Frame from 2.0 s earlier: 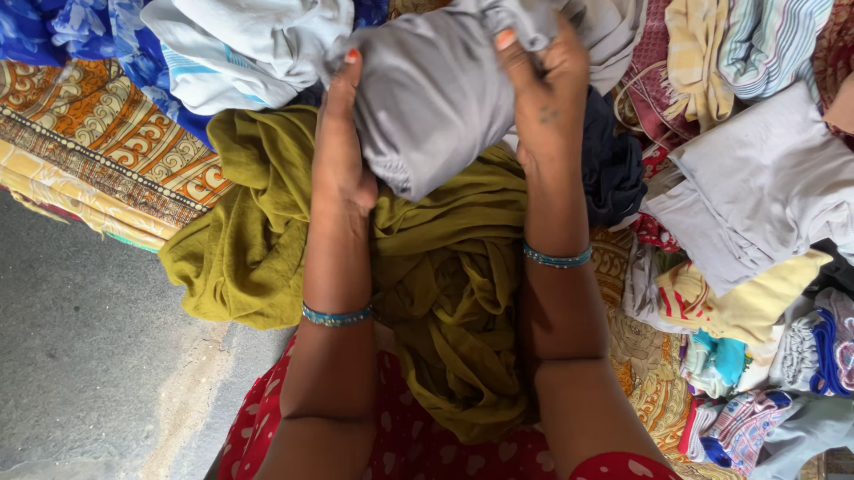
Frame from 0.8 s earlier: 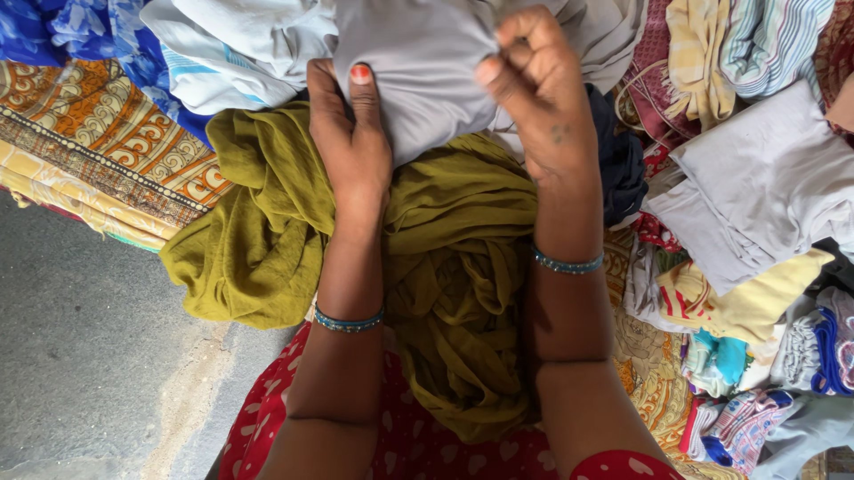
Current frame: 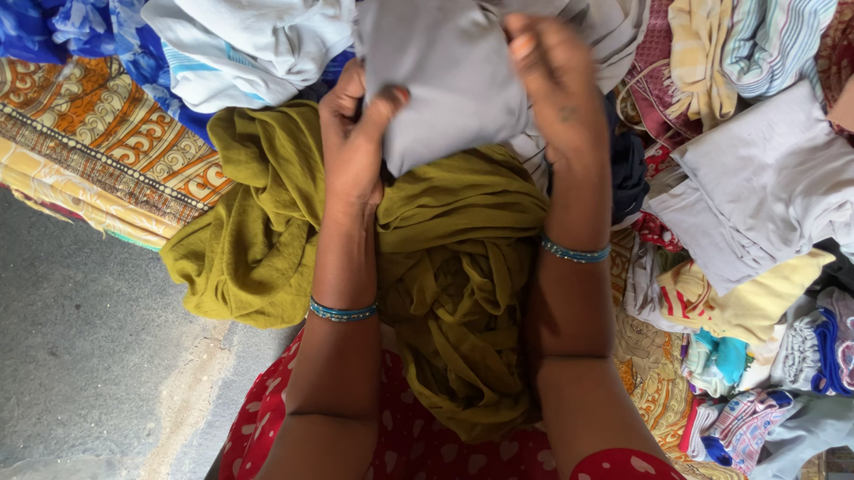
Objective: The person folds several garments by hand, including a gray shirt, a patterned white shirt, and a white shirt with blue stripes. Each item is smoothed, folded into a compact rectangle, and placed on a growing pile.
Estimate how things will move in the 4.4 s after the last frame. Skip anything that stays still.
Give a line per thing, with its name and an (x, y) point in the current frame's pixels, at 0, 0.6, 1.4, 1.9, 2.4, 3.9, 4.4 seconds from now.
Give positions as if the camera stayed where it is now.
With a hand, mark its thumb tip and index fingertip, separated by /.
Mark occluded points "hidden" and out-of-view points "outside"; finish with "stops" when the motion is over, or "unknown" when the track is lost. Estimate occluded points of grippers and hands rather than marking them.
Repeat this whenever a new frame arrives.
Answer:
gray shirt: (443, 80) (452, 101) (415, 90) (402, 94) (451, 86) (453, 98) (455, 71)
left hand: (399, 91)/(398, 94) (400, 77)/(400, 98) (405, 93)/(350, 41) (357, 81)/(324, 36) (425, 76)/(330, 3) (433, 164)/(390, 91) (469, 111)/(452, 91)
right hand: (512, 35)/(505, 25) (493, 89)/(492, 18) (455, 72)/(457, 20) (417, 188)/(384, 81) (500, 83)/(520, 21) (480, 66)/(479, 22) (489, 58)/(483, 24)

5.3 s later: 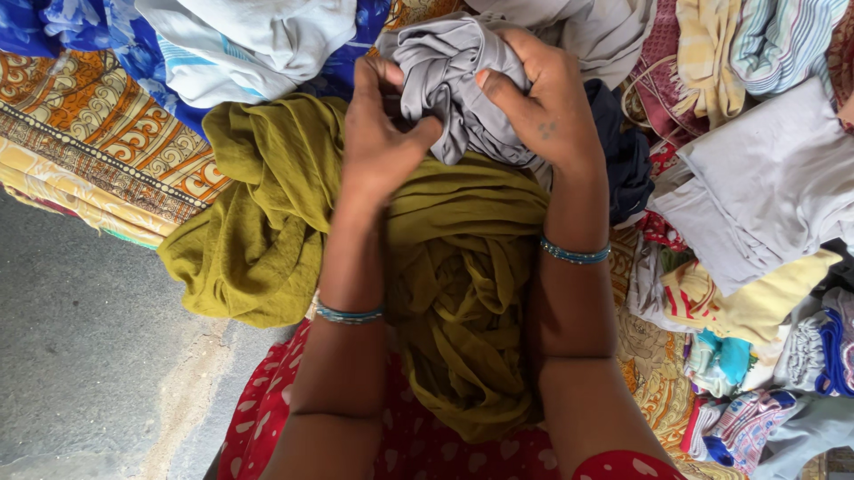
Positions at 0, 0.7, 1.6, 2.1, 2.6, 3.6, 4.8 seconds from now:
gray shirt: (456, 87) (442, 87) (448, 93) (435, 85) (432, 87) (453, 86) (470, 108)
left hand: (435, 111)/(396, 74) (409, 97)/(378, 82) (437, 91)/(380, 88) (364, 51)/(351, 54) (375, 70)/(337, 36) (464, 177)/(433, 51) (424, 80)/(443, 81)
right hand: (481, 74)/(475, 38) (454, 83)/(462, 47) (478, 43)/(501, 1) (481, 74)/(519, 30) (468, 87)/(490, 28) (494, 49)/(525, 19) (543, 30)/(539, 18)

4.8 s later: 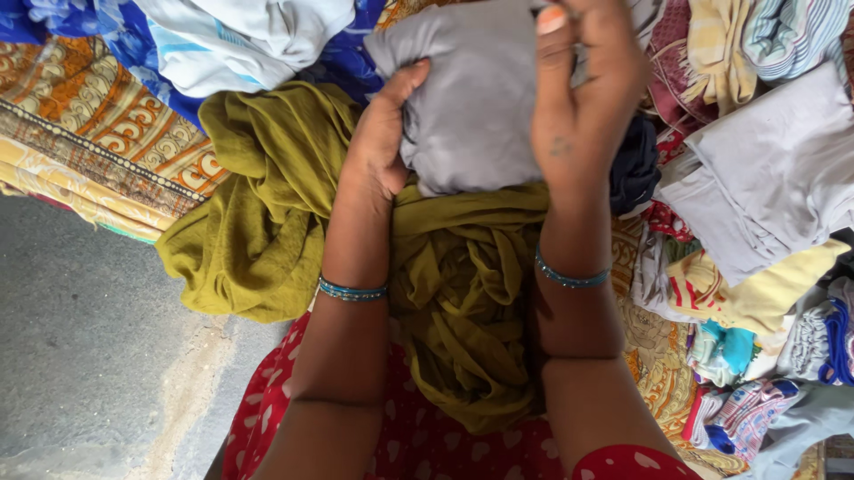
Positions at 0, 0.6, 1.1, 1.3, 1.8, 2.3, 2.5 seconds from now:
gray shirt: (470, 96) (437, 90) (458, 81) (489, 77) (708, 126) (684, 127) (674, 126)
left hand: (422, 67)/(441, 68) (462, 92)/(428, 86) (431, 85)/(432, 69) (464, 86)/(464, 68) (672, 117)/(650, 106) (650, 125)/(638, 63) (677, 163)/(711, 110)
right hand: (549, 12)/outside (464, 44)/(469, 8) (569, 64)/(575, 40) (538, 62)/(549, 42) (540, 66)/(543, 54) stops

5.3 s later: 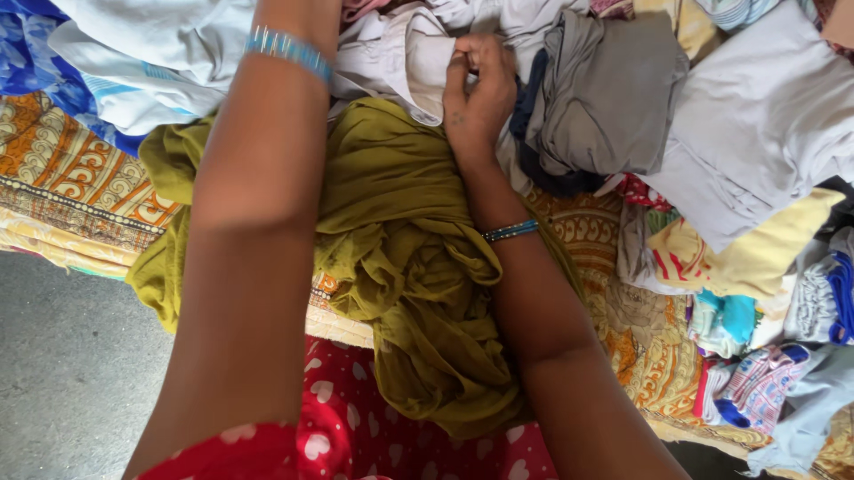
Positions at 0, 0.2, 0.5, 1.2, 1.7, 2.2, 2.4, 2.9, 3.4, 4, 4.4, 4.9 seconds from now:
white shirt with gray-brown pattern: hidden (384, 16) (416, 124) (388, 153) (378, 126) (324, 136) (308, 120) (315, 127) (309, 107) (332, 103) (339, 110) (341, 113)
right hand: (461, 55)/(461, 47) (453, 57)/(457, 47) (449, 54)/(459, 46) (412, 83)/(411, 68) (581, 27)/(560, 51) (401, 49)/(371, 69) (336, 129)/(332, 92) outside (372, 81)/(385, 46) (411, 68)/(390, 65) (429, 24)/(406, 16) (390, 79)/(405, 51)

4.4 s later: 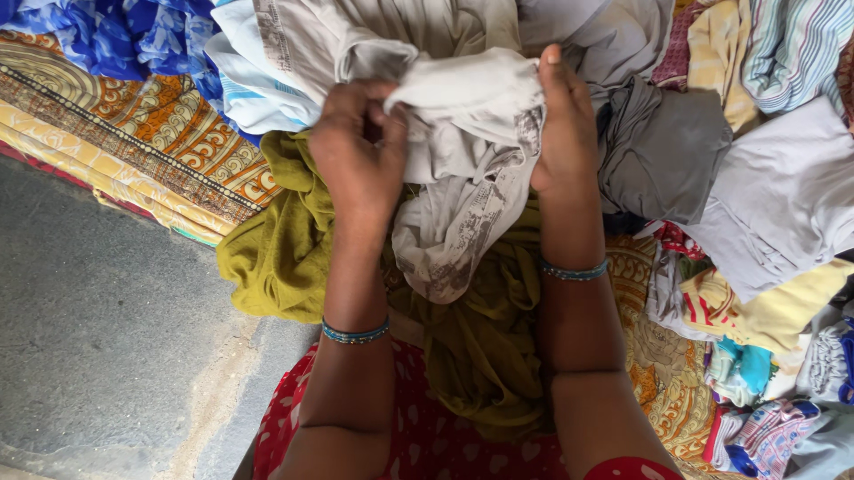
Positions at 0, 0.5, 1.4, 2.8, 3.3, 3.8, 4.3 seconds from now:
white shirt with gray-brown pattern: (451, 120) (455, 122) (455, 140) (436, 139) (436, 130) (428, 131) (444, 122)
left hand: (398, 110)/(390, 85) (422, 111)/(396, 76) (213, 113)/(220, 97) (260, 118)/(255, 97) (404, 109)/(396, 77) (392, 108)/(382, 78) (274, 116)/(272, 84)
right hand: (538, 63)/(517, 54) (497, 101)/(512, 81) (675, 60)/(659, 60) (593, 63)/(594, 73) (457, 90)/(469, 54) (440, 108)/(450, 100) (629, 57)/(617, 60)

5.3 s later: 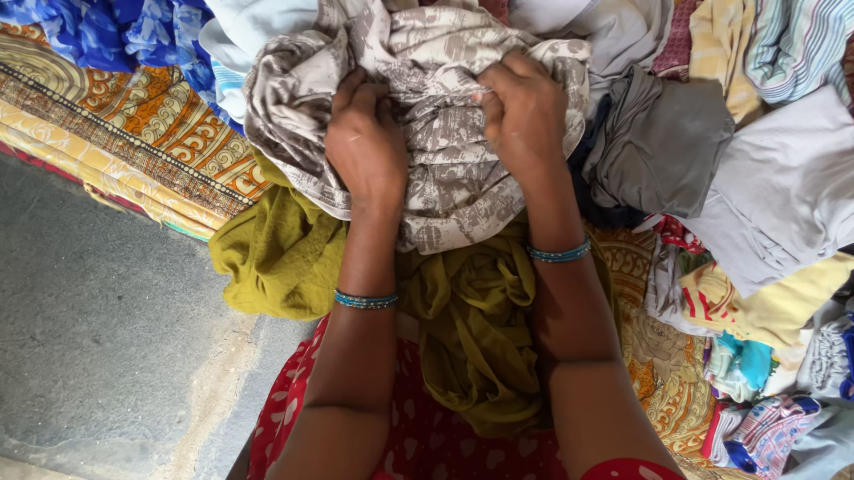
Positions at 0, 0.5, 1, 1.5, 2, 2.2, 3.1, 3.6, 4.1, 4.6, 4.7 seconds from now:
white shirt with gray-brown pattern: (430, 123) (444, 120) (447, 124) (447, 129) (443, 128) (449, 127) (451, 131) (438, 119) (447, 123) (435, 120) (441, 118)
left hand: (377, 99)/(376, 78) (245, 100)/(240, 77) (415, 120)/(403, 78) (364, 84)/(355, 80) (374, 111)/(370, 79) (343, 92)/(349, 81) (436, 117)/(428, 121) (360, 97)/(331, 45) (320, 78)/(336, 60) (368, 79)/(377, 58) (313, 67)/(340, 42)
right hand: (491, 83)/(483, 81) (658, 60)/(657, 44) (464, 109)/(472, 80) (553, 54)/(559, 70) (476, 92)/(483, 72) (550, 60)/(540, 61) (547, 61)/(534, 60) (503, 93)/(495, 94) (526, 111)/(523, 88) (465, 96)/(483, 76) (461, 118)/(470, 97)

